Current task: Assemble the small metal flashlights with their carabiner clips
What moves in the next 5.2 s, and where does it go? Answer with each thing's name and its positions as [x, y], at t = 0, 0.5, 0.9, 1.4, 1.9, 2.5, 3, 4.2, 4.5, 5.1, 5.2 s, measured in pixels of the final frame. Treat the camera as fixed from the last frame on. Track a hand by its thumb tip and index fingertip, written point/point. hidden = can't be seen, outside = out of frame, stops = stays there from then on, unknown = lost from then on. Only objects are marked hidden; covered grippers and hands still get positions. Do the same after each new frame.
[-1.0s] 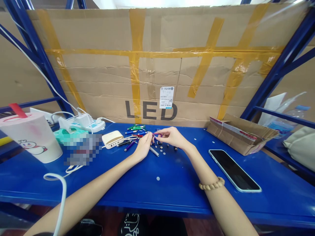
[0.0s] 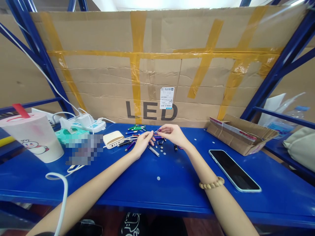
left hand: [154, 131]/[155, 138] [154, 133]/[155, 134] [154, 133]/[155, 135] [154, 131]/[155, 132] [156, 136]/[155, 135] [157, 134]/[156, 132] [156, 131]/[157, 130] [155, 132]/[157, 133] [156, 144]/[158, 134] [155, 144]/[154, 141] [154, 142]/[154, 141]
right hand: [157, 134]/[158, 132] [157, 139]/[155, 132] [154, 137]/[151, 135] [154, 134]/[153, 135] [155, 133]/[152, 131] [155, 130]/[152, 129] [157, 130]/[153, 127] [156, 132]/[154, 131] [158, 128]/[158, 128] [159, 132]/[158, 133] [159, 134]/[158, 136]

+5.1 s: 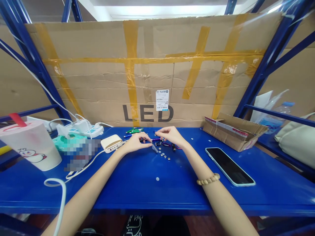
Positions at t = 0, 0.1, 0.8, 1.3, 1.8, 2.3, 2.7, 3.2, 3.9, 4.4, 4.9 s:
silver flashlight body: [155, 148] [154, 148] [152, 148] [148, 139] [148, 140] [150, 142] stops
button cell battery: [162, 155] [162, 155] [162, 155] [161, 153] [160, 151] [158, 141] [155, 140] [154, 139] [154, 139] hidden hidden
left hand: [152, 145]/[152, 143] [152, 144]/[152, 142] [157, 151]/[156, 150] [152, 137]/[151, 136] [151, 140]/[151, 137] [153, 144]/[153, 141] [155, 146]/[155, 142] [155, 145]/[155, 142] [153, 143]/[154, 141] stops
right hand: [156, 133]/[155, 134] [156, 136]/[155, 137] [165, 149]/[163, 148] [160, 159]/[158, 154] [163, 154]/[159, 152] [162, 147]/[158, 143] [158, 143]/[154, 138] [157, 143]/[153, 139] [155, 140]/[153, 134] stops

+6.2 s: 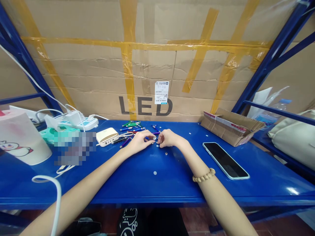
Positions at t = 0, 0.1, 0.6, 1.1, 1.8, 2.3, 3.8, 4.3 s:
silver flashlight body: [152, 138] [151, 139] [150, 137] [150, 137] [151, 138] [152, 139] [145, 133] [150, 135]
button cell battery: [157, 145] [158, 144] [153, 136] [152, 135] hidden hidden hidden hidden
left hand: [155, 141]/[156, 139] [154, 141]/[155, 139] [154, 140]/[153, 138] [154, 139]/[152, 138] [155, 139]/[153, 138] [156, 141]/[154, 140] [151, 133]/[150, 131] [155, 135]/[155, 135]
right hand: [162, 147]/[158, 144] [160, 144]/[156, 142] [152, 135]/[152, 128] [154, 136]/[152, 127] [163, 158]/[160, 150] [164, 149]/[160, 147] [167, 143]/[164, 140] [157, 129]/[154, 129]

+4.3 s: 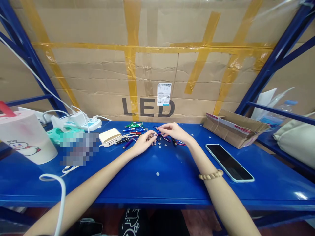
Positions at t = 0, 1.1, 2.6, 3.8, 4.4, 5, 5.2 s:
left hand: [157, 136]/[158, 136] [151, 133]/[147, 140] [152, 128]/[147, 139] [150, 132]/[149, 140] [149, 132]/[145, 142] [148, 130]/[144, 142] [150, 131]/[147, 140]
right hand: [160, 130]/[156, 130] [155, 128]/[152, 128] [150, 134]/[149, 133] [148, 133]/[152, 140] [147, 137]/[149, 139] [144, 139]/[150, 142] [147, 134]/[150, 138]

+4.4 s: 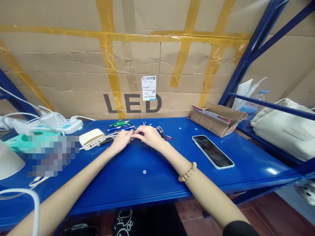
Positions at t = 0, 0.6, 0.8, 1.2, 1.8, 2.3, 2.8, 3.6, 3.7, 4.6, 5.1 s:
silver flashlight body: hidden hidden hidden [131, 134] [131, 131] [131, 132] [129, 134] [110, 128] [112, 128] [126, 127] [129, 130]
silver carabiner clip with end cap: hidden hidden hidden hidden hidden hidden hidden [155, 128] [156, 129] [136, 130] [136, 136]
left hand: [134, 129]/[131, 140] [132, 128]/[129, 141] [135, 129]/[131, 139] [132, 123]/[132, 136] [137, 133]/[134, 136] [139, 134]/[130, 137] [128, 124]/[129, 133] [108, 121]/[107, 126] [110, 122]/[108, 126] [135, 126]/[128, 129] [136, 131]/[130, 134]
right hand: [132, 136]/[134, 137] [128, 137]/[135, 140] [130, 133]/[134, 136] [151, 130]/[153, 129] [155, 138]/[152, 137] [150, 136]/[147, 135] [151, 129]/[151, 130] [159, 129]/[160, 131] [157, 130]/[159, 133] [135, 132]/[133, 132] [137, 138]/[139, 143]

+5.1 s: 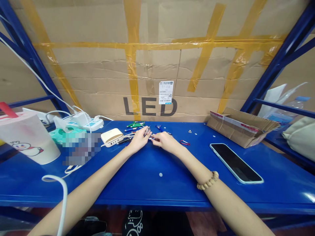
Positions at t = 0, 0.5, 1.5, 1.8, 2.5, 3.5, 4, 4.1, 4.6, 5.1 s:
silver flashlight body: [147, 132] [145, 129] [139, 126] [145, 128] [146, 130] [149, 133] [145, 128] [145, 128] [142, 127] [146, 132]
silver carabiner clip with end cap: [152, 138] [153, 134] [156, 125] [153, 131] [154, 134] [154, 137] [153, 131] [153, 130] [150, 131] [156, 126]
left hand: [153, 133]/[147, 135] [153, 128]/[146, 132] [145, 127]/[139, 129] [153, 125]/[150, 131] [153, 127]/[149, 132] [153, 137]/[151, 137] [153, 133]/[148, 131] [153, 132]/[147, 130] [152, 136]/[143, 129] [154, 140]/[149, 134]
right hand: [153, 140]/[155, 145] [153, 136]/[154, 140] [156, 127]/[153, 127] [153, 133]/[151, 135] [153, 136]/[153, 138] [151, 139]/[152, 145] [153, 133]/[150, 133] [153, 132]/[150, 132] [151, 133]/[147, 131] [156, 129]/[152, 126]

